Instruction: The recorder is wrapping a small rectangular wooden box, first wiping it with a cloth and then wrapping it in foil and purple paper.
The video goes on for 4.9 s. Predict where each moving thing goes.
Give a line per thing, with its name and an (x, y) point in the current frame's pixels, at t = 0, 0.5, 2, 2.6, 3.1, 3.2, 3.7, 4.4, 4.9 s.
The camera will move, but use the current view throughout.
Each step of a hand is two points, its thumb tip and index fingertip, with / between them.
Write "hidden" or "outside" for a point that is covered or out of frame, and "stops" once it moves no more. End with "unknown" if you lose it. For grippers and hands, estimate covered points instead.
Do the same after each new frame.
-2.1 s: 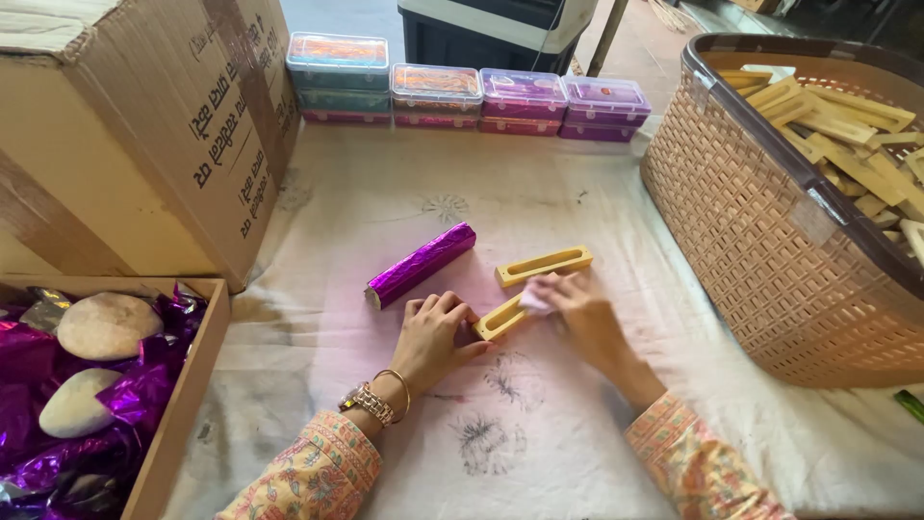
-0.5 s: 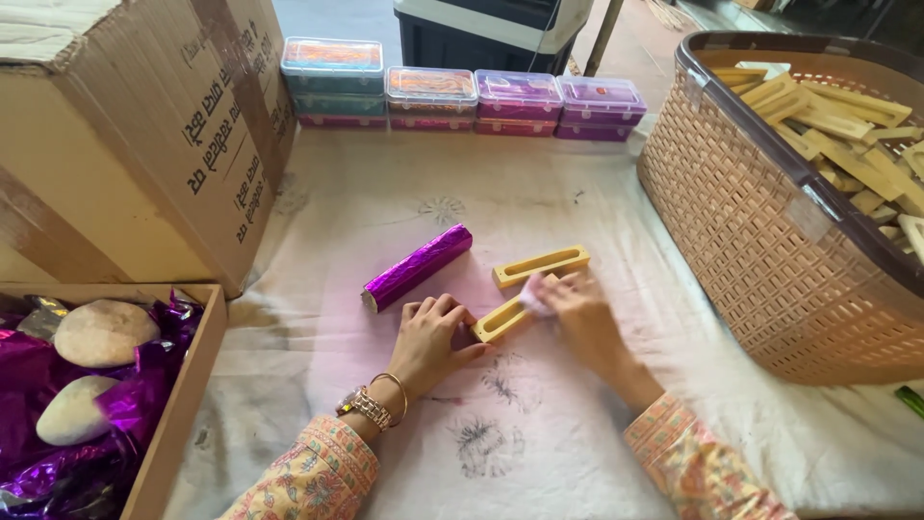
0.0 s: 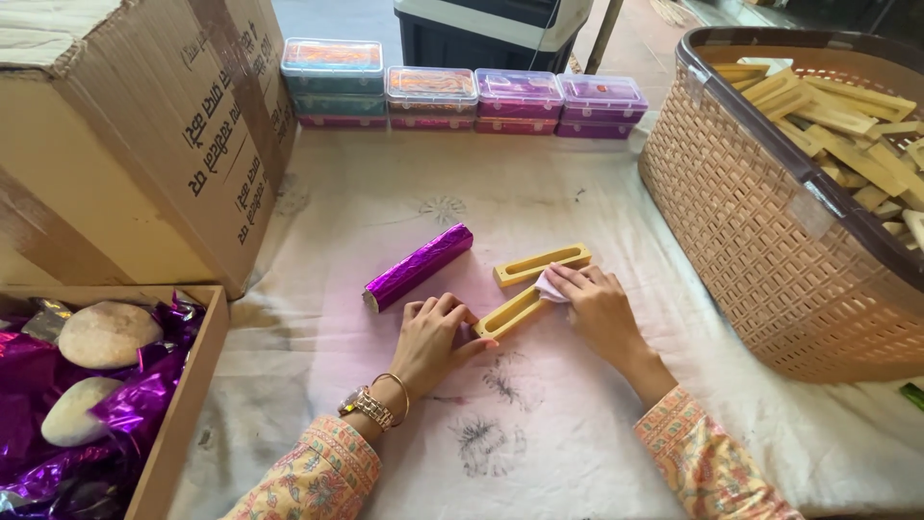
small pale pink cloth: (552, 285) (542, 288) (493, 332) (491, 332) (492, 324) (503, 318) (498, 328) (521, 307) (509, 317)
left hand: (494, 346)/(470, 326) (478, 338)/(473, 305) (479, 341)/(474, 313) (479, 338)/(467, 318) (483, 339)/(472, 322) (486, 337)/(473, 321) (492, 345)/(479, 323) (486, 337)/(471, 299) (488, 339)/(471, 299)
right hand: (571, 297)/(551, 269) (556, 299)/(540, 273) (508, 342)/(482, 315) (502, 343)/(478, 316) (512, 338)/(485, 308) (506, 330)/(490, 306) (512, 339)/(491, 310) (535, 317)/(520, 301) (521, 329)/(500, 310)

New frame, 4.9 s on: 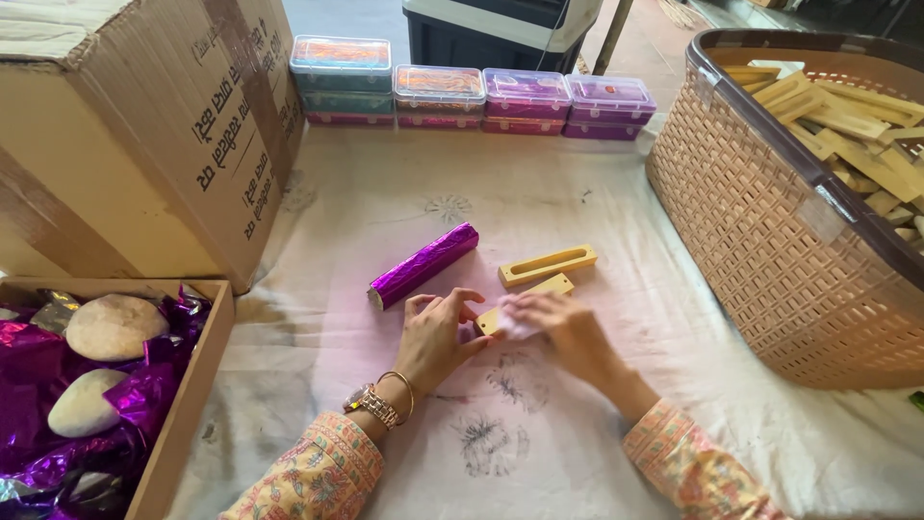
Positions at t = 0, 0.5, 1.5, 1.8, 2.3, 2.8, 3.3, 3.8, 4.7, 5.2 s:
small pale pink cloth: (515, 318) (500, 335) (537, 302) (523, 304) (512, 316) (500, 334) (495, 335) (534, 301) (554, 285) (531, 303)
left hand: (494, 340)/(478, 300) (489, 338)/(480, 300) (493, 340)/(483, 306) (492, 340)/(482, 304) (492, 340)/(481, 304) (492, 340)/(482, 307) (492, 338)/(485, 308) (489, 325)/(491, 316) (490, 322)/(485, 313) (500, 347)/(480, 319)
right hand: (527, 331)/(507, 311) (512, 348)/(490, 324) (541, 311)/(533, 302) (538, 317)/(524, 304) (521, 328)/(509, 315) (513, 341)/(492, 324) (510, 348)/(493, 329) (552, 308)/(533, 291) (570, 298)/(550, 275) (547, 311)/(526, 294)

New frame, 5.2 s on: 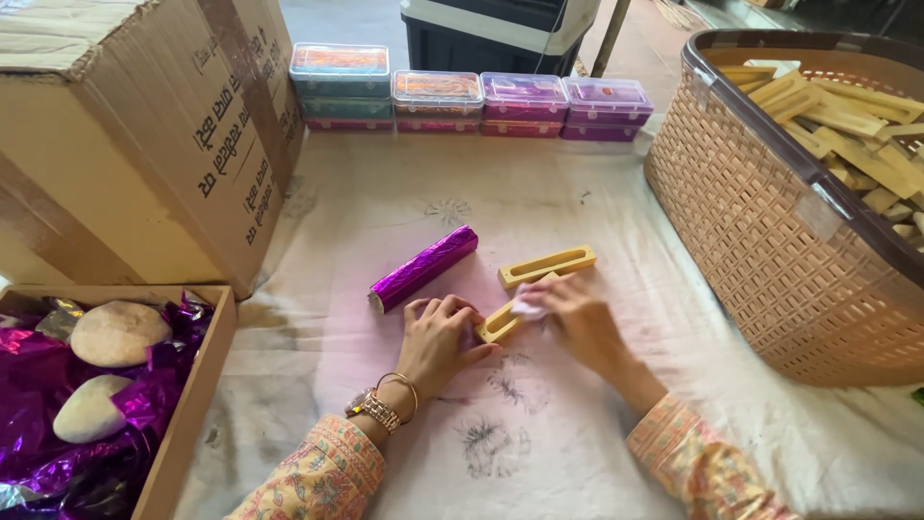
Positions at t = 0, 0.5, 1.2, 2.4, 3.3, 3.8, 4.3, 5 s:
slotted rectangular wooden box: (517, 311) (520, 309) (518, 308) (518, 309) (520, 309) (511, 286) (493, 276) (496, 282)
slotted rectangular wooden box: (547, 266) (547, 266) (547, 266) (547, 266) (547, 266) (547, 266) (553, 295) (536, 300)
small pale pink cloth: (528, 306) (519, 321) (553, 290) (536, 303) (542, 319) (554, 298) (564, 307) (517, 334)
left hand: (498, 350)/(478, 323) (493, 351)/(490, 314) (488, 323)/(478, 319) (501, 345)/(482, 321) (502, 348)/(483, 325) (485, 322)/(477, 303) (472, 309)/(462, 294) (505, 360)/(498, 336)
right hand: (544, 313)/(523, 297) (528, 327)/(514, 312) (569, 301)/(549, 278) (542, 312)/(525, 298) (547, 322)/(535, 314) (570, 307)/(550, 268) (569, 311)/(556, 297) (532, 344)/(514, 325)

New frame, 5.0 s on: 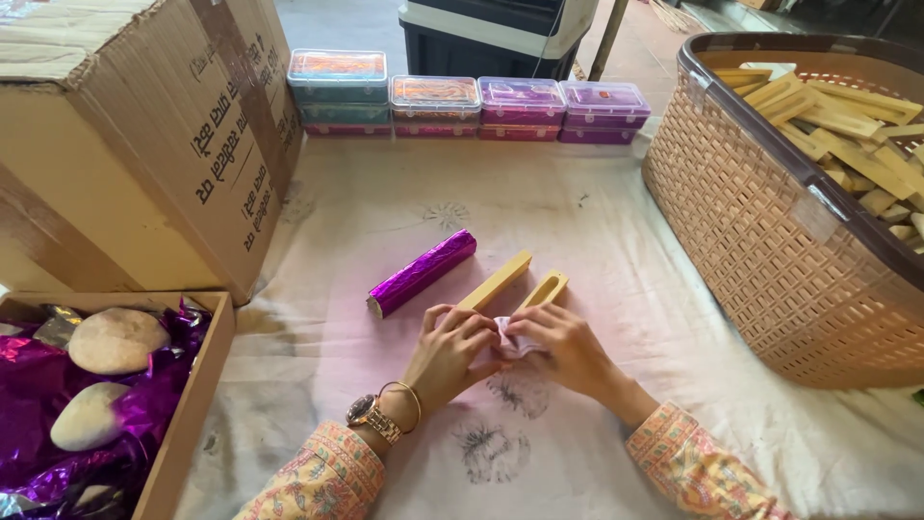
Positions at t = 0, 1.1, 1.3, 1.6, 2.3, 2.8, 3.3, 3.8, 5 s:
small pale pink cloth: (515, 338) (499, 343) (528, 321) (513, 315) (501, 334) (508, 338) (512, 336) (522, 302) (511, 335)
left hand: (503, 365)/(496, 341) (492, 358)/(489, 305) (495, 360)/(490, 305) (498, 360)/(481, 290) stops
right hand: (530, 347)/(512, 329) (518, 348)/(502, 336) (538, 325)/(527, 313) (530, 326)/(511, 308) (512, 348)/(492, 332) (520, 347)/(504, 330) (518, 345)/(507, 330) (538, 319)/(521, 292) (522, 339)/(509, 328)

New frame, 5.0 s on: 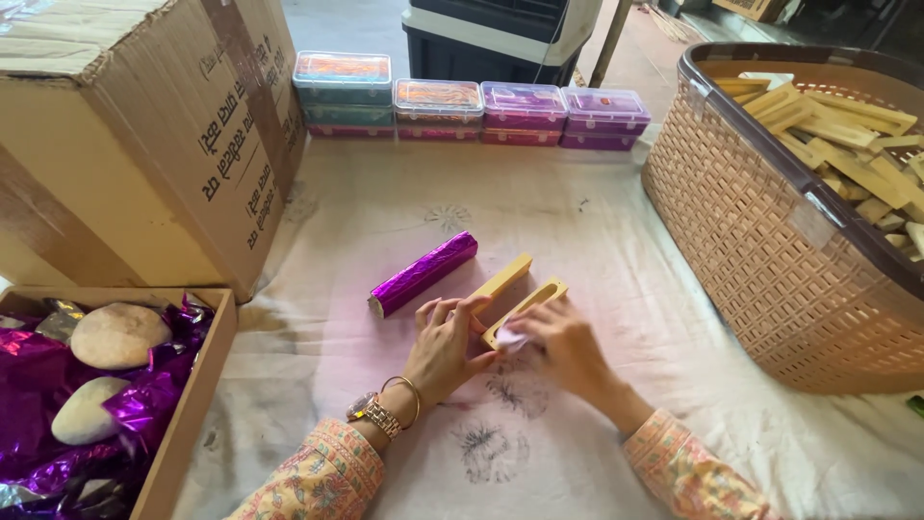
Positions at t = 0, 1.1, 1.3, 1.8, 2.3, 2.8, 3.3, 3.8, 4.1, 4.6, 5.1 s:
small pale pink cloth: (513, 337) (525, 314) (506, 327) (497, 344) (514, 336) (529, 319) (560, 295) (546, 290) (509, 335) (542, 310) (551, 301)
right hand: (524, 340)/(511, 330) (529, 326)/(517, 304) (519, 334)/(499, 315) (509, 365)/(489, 341) (532, 335)/(513, 320) (546, 320)/(530, 306) (566, 301)/(555, 278) (567, 303)/(543, 281) (525, 336)/(518, 329) (554, 313)/(547, 298) (554, 308)/(550, 292)

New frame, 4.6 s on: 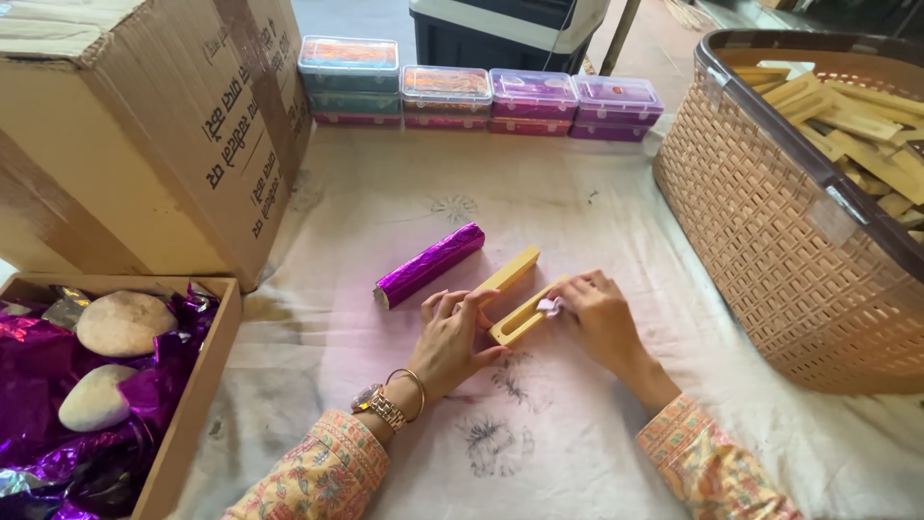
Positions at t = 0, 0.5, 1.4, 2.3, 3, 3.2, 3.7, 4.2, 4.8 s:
small pale pink cloth: (550, 305) (560, 296) (513, 337) (517, 322) (512, 339) (544, 310) (536, 315) (516, 326) (508, 331)
left hand: (505, 352)/(493, 289) (505, 353)/(492, 288) (502, 354)/(494, 290) (505, 353)/(501, 295) (496, 348)/(499, 316) (499, 349)/(498, 318) (507, 345)/(497, 321) (503, 344)/(494, 322) (500, 345)/(503, 302)
right hand: (562, 309)/(555, 293) (562, 303)/(558, 287) (525, 341)/(514, 328) (528, 334)/(512, 309) (528, 344)/(508, 327) (556, 314)/(549, 299) (544, 319)/(536, 309) (524, 331)/(509, 319) (522, 339)/(504, 318)

